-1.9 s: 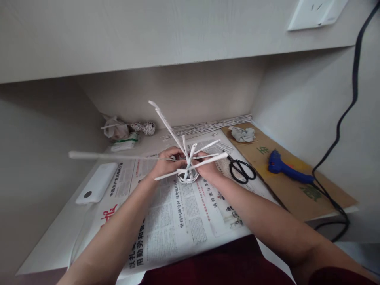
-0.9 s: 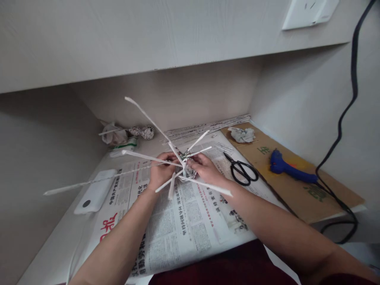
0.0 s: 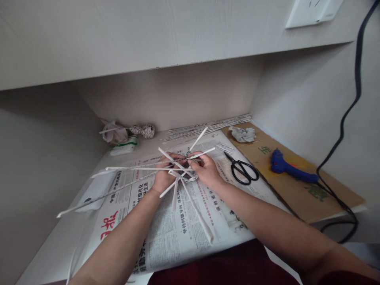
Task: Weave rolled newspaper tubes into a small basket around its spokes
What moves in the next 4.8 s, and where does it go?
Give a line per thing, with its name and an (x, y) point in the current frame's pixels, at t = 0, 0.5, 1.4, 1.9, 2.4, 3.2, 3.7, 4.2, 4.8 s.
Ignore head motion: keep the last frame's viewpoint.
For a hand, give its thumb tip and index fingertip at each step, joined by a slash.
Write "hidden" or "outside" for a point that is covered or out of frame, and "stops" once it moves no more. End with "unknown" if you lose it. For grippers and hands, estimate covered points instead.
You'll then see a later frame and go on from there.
right hand: (189, 160)/(188, 158) (191, 158)/(192, 157) (191, 160)/(189, 157) (191, 160)/(190, 157) (192, 159)/(190, 158) (191, 170)/(187, 168) (189, 174)/(184, 172) (191, 158)/(191, 160) (188, 166)/(192, 164)

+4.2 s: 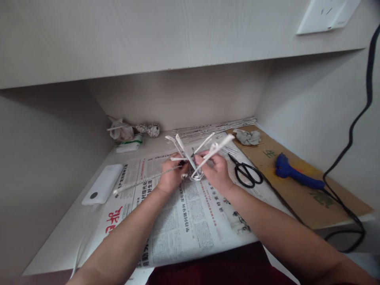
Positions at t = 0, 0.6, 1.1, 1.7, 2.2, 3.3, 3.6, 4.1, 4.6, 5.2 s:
left hand: (187, 162)/(188, 165) (188, 163)/(188, 165) (186, 162)/(187, 163) (187, 163)/(190, 161) (188, 161)/(191, 159) (187, 163)/(191, 157) (187, 162)/(191, 158) (188, 162)/(194, 160) (188, 161)/(193, 159) (189, 161)/(193, 162)
right hand: (197, 158)/(197, 160) (194, 166)/(197, 164) (205, 152)/(194, 155) (196, 165)/(191, 161) (198, 157)/(197, 157) (197, 156)/(196, 157) (196, 159)/(195, 157) (197, 159)/(199, 158) (196, 161)/(195, 158) (196, 163)/(198, 158)

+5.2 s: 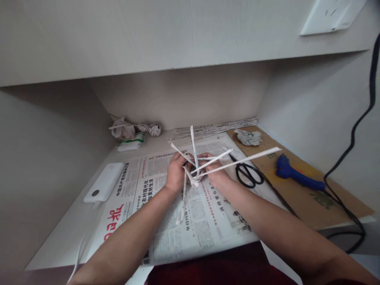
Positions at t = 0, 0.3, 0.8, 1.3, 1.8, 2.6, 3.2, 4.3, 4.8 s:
left hand: (190, 160)/(194, 162) (189, 160)/(193, 161) (191, 165)/(192, 153) (191, 165)/(191, 159) (191, 166)/(195, 160) (191, 164)/(190, 163) (191, 161)/(189, 162) (190, 161)/(188, 162) (190, 162)/(192, 162)
right hand: (197, 162)/(199, 158) (195, 161)/(197, 157) (201, 155)/(203, 155) (198, 158)/(200, 156) (198, 160)/(198, 159) (196, 159)/(195, 160) (198, 159)/(198, 157) (204, 155)/(201, 153) (204, 159)/(201, 158)

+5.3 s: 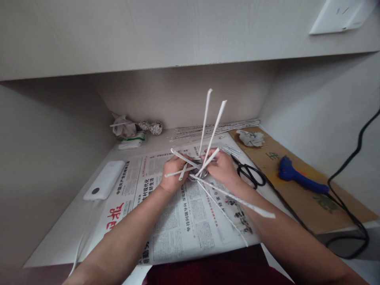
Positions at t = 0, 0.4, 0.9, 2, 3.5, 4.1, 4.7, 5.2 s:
woven newspaper basket with spokes: (197, 169) (196, 169) (196, 169) (197, 170) (198, 176) (198, 176) (198, 177) (194, 168)

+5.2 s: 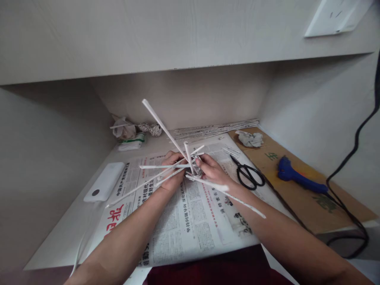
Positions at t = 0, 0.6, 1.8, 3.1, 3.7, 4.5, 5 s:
left hand: (188, 158)/(189, 157) (192, 161)/(194, 160) (192, 162)/(194, 162) stops
right hand: (196, 159)/(194, 158) (197, 169)/(198, 167) (202, 155)/(206, 150) (204, 162)/(197, 157) (201, 164)/(197, 159) (203, 167)/(196, 161) (199, 165)/(197, 163)

